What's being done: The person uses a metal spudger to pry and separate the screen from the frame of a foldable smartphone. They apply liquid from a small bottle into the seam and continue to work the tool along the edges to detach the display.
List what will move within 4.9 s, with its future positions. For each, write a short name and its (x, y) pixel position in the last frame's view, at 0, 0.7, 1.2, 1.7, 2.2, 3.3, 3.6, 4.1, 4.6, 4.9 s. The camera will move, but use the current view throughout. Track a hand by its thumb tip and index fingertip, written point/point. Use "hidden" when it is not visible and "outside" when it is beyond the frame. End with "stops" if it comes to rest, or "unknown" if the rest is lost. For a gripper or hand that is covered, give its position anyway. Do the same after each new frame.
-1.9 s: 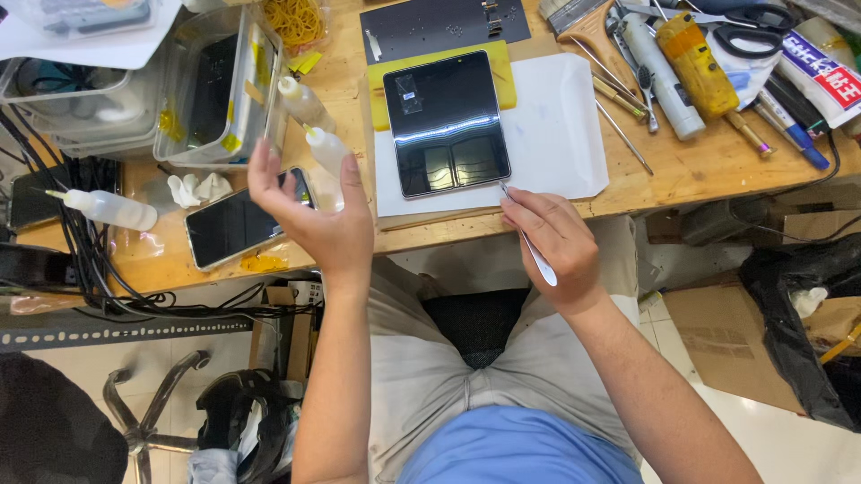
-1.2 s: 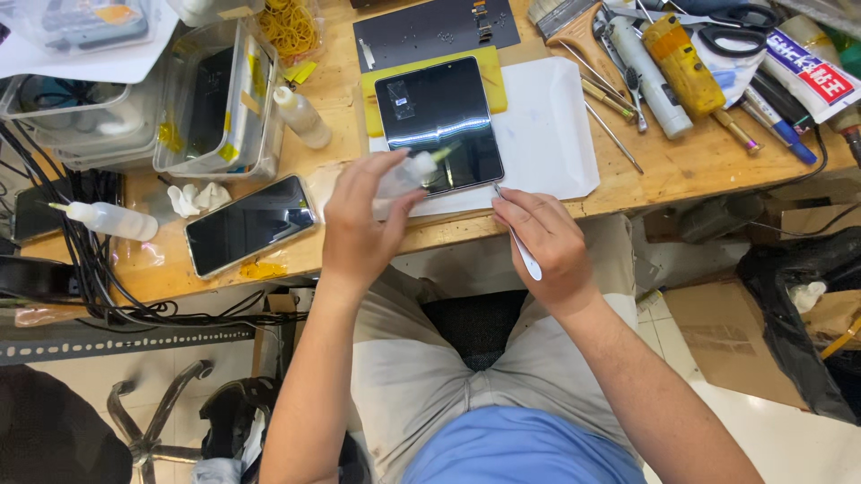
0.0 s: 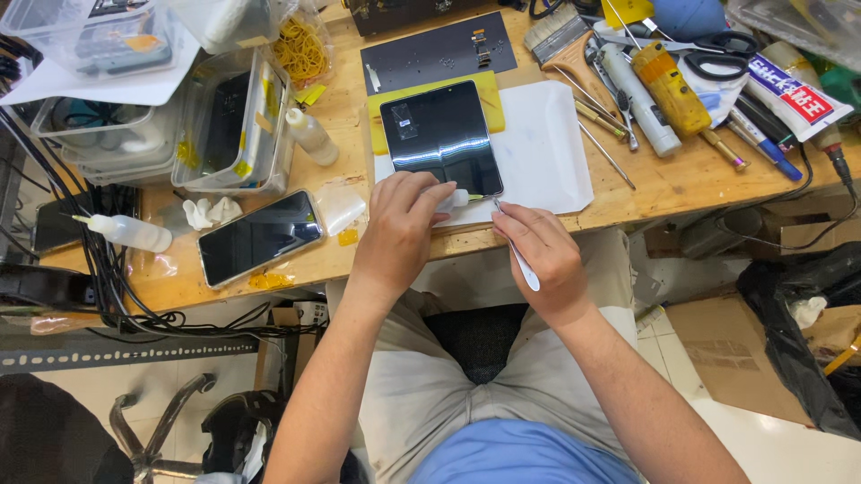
small clear squeeze bottle with yellow nozzle: (441, 202) (339, 182) stops
left hand: (442, 208)/(451, 187) (402, 196)/(353, 169) (482, 209)/(463, 153) stops

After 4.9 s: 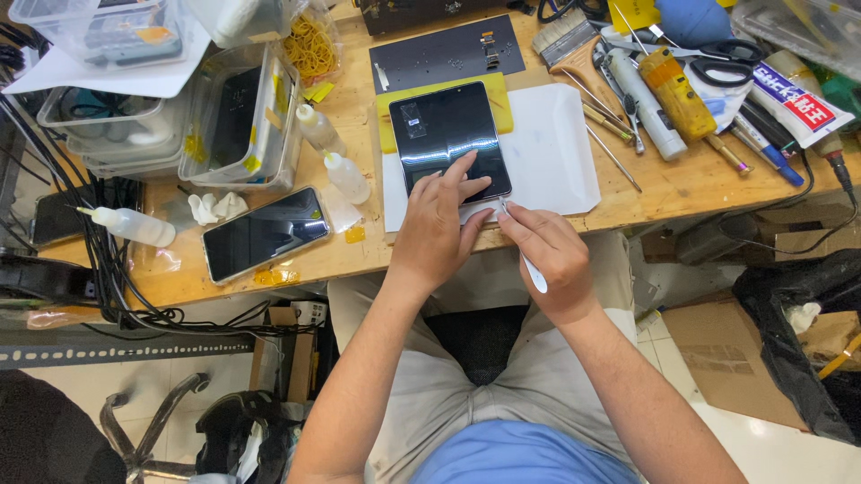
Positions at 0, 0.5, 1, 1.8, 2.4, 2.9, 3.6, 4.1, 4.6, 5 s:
left hand: (489, 209)/(473, 156) (489, 208)/(474, 157) (488, 209)/(474, 157) (489, 209)/(475, 157) (487, 208)/(473, 156) (488, 209)/(474, 157) (487, 210)/(473, 156) (488, 210)/(475, 158) (487, 209)/(475, 157) (469, 201)/(475, 158)

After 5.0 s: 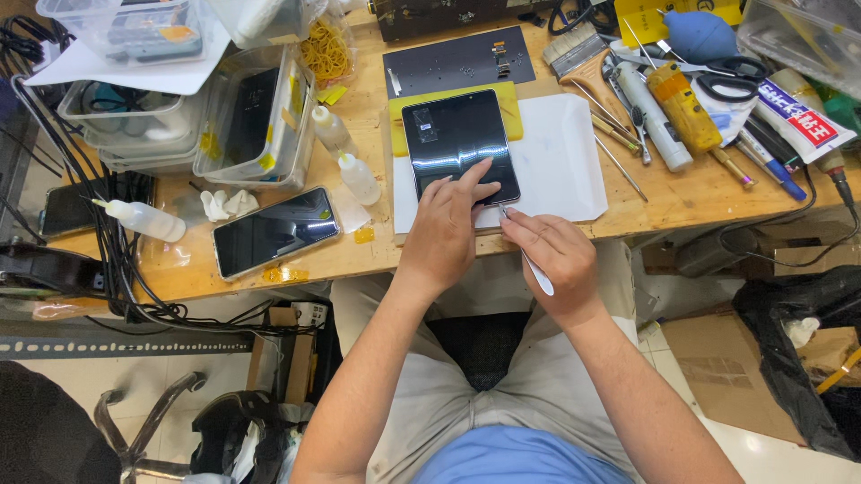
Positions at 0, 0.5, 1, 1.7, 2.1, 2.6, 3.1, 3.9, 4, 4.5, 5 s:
metal spudger: (527, 254) (525, 255) (526, 253) (520, 255) (521, 255) (519, 254) (516, 255) (515, 256) (515, 256) (609, 210) (602, 211)
left hand: (478, 205)/(486, 163) (461, 206)/(485, 161) (457, 208)/(485, 160) (459, 207)/(486, 159) (459, 207)/(484, 158) (459, 208)/(485, 159) (461, 205)/(484, 158) (452, 204)/(454, 152) (453, 205)/(453, 152) (500, 212)/(491, 191) (492, 203)/(487, 203)
right hand: (514, 229)/(497, 223) (515, 231)/(495, 223) (507, 229)/(495, 225) (511, 230)/(492, 225) (512, 233)/(494, 226) (514, 234)/(493, 225) (514, 232)/(491, 227) (513, 234)/(488, 225) (514, 235)/(488, 226) (593, 188)/(591, 178) (590, 189)/(590, 176)

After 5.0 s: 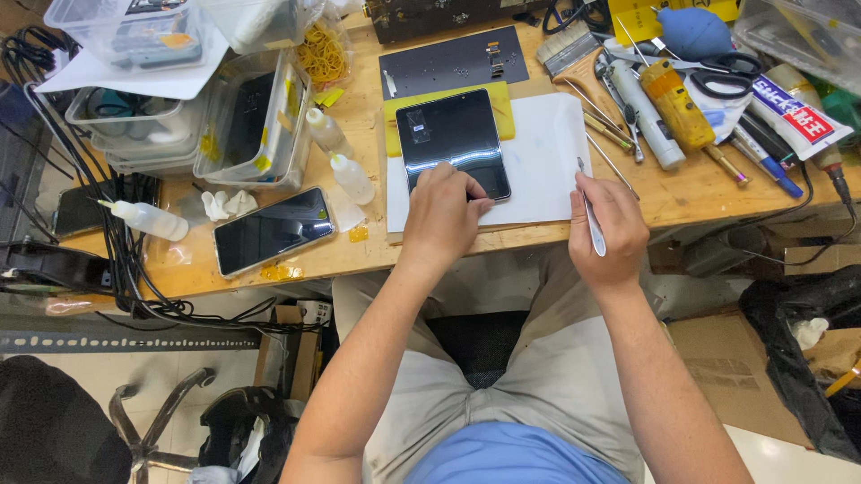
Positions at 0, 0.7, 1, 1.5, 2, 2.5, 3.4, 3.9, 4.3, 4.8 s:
black foldable smartphone: (453, 152) (453, 150) (453, 152) (469, 128) (471, 159) (464, 164) stops
metal spudger: (591, 210) (589, 210) (577, 215) (597, 214) (603, 259) (463, 287) (455, 273) stops
left hand: (484, 202)/(479, 202) (480, 196)/(463, 178) (456, 184)/(389, 142) (429, 116)/(418, 107) (464, 118)/(470, 111) (423, 234)/(418, 204) (424, 216)/(422, 218) (422, 214)/(422, 216) (423, 213)/(421, 215) (426, 221)/(434, 193)
right hand: (578, 187)/(579, 175) (577, 189)/(576, 174) (558, 196)/(557, 182) (583, 196)/(578, 187) (583, 236)/(581, 225) (455, 280)/(447, 275) (456, 266)/(440, 257) stops

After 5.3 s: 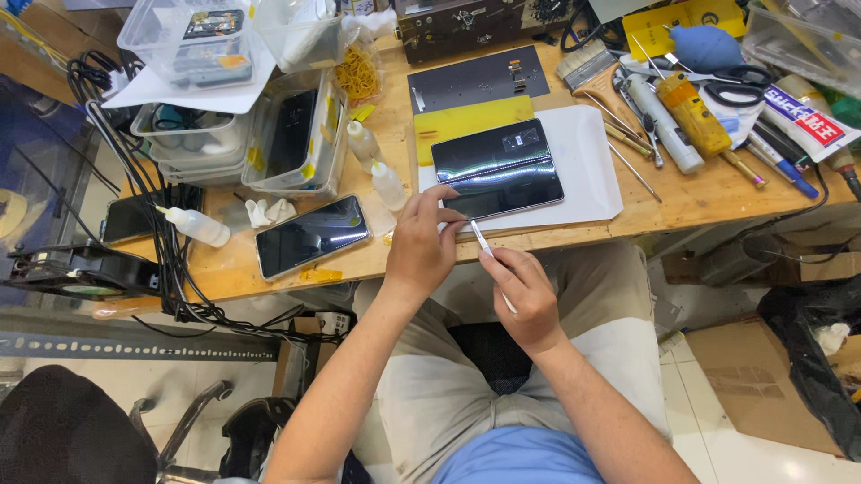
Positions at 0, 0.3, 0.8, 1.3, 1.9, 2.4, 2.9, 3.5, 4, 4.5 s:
metal spudger: (494, 268) (495, 268) (492, 267) (486, 265) (615, 165) (620, 193) stops
small clear squeeze bottle with yellow nozzle: (389, 186) (389, 186) (389, 186) (389, 186) (389, 186) (383, 183) (551, 222) (530, 234) (539, 229) (555, 227)
left hand: (455, 221)/(455, 196) (455, 221)/(453, 196) (463, 221)/(456, 195) (456, 218)/(444, 193) (444, 218)/(441, 206) (453, 220)/(448, 220) stops
right hand: (499, 265)/(479, 255) (500, 263)/(479, 254) (494, 263)/(480, 253) (488, 263)/(474, 253) (639, 188)/(609, 155) (386, 200)/(382, 172) (533, 229)/(546, 201) (511, 240)/(525, 214) (519, 236)/(534, 210) (533, 232)/(549, 207)

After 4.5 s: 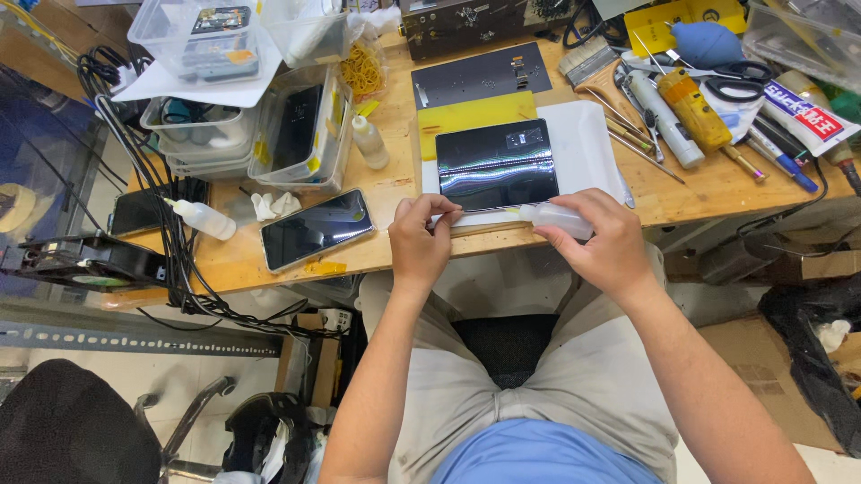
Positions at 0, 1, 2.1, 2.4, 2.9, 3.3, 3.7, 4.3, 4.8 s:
small clear squeeze bottle with yellow nozzle: (558, 221) (598, 156) (594, 163) (594, 163) (594, 163) (594, 163) (594, 163) (582, 238) (562, 237)
left hand: (459, 211)/(454, 215) (456, 210)/(455, 214) (455, 210)/(452, 214) (456, 211)/(453, 215) (455, 211)/(451, 214) (479, 211)/(485, 198) (479, 209)/(481, 200) (483, 209)/(479, 194) (483, 209)/(478, 193)
right hand: (536, 226)/(552, 201) (575, 172)/(612, 144) (478, 208)/(480, 207) (481, 206)/(484, 207) (493, 206)/(498, 204) (496, 206)/(499, 204) (604, 157)/(640, 159) (568, 245)/(585, 220) (553, 241)/(568, 219)

